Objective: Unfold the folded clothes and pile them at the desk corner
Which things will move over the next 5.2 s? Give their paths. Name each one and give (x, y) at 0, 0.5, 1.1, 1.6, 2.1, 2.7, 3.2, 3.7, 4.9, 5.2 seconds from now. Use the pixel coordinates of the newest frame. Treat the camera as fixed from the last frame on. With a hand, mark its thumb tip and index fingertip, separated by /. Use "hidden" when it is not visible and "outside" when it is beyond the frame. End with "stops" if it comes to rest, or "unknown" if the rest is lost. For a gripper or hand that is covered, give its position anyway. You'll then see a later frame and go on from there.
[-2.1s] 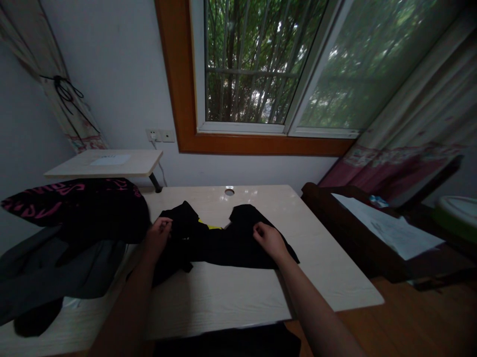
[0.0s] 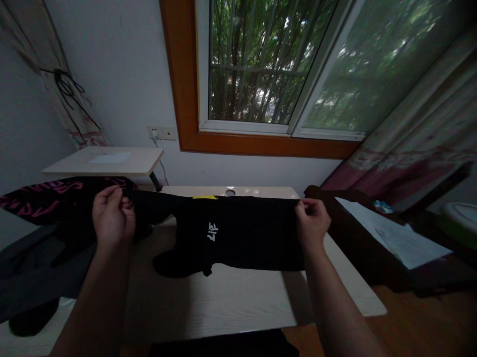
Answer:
black T-shirt with yellow and white print: (224, 233) (235, 236) (235, 235) (235, 236) (235, 236) (234, 230) (133, 213) (78, 204) (86, 194) (85, 193)
left hand: (125, 190)/(118, 189) (182, 208)/(182, 206) (203, 242)/(207, 236) (201, 240)/(200, 241) (183, 219)/(184, 218) unknown
right hand: (297, 203)/(298, 203) (259, 223)/(256, 220) (246, 238)/(243, 238) (251, 238)/(247, 238) (257, 214)/(254, 212) (244, 203)/(237, 199) (247, 222)/(243, 222) (252, 231)/(245, 230) stops

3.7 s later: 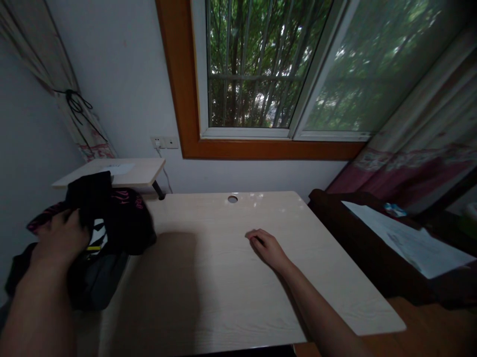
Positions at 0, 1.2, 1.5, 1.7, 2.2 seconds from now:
black T-shirt with yellow and white print: (83, 216) (91, 206) (90, 206) (90, 206) (95, 204)
left hand: (90, 222)/(84, 211) (113, 215)/(103, 202) stops

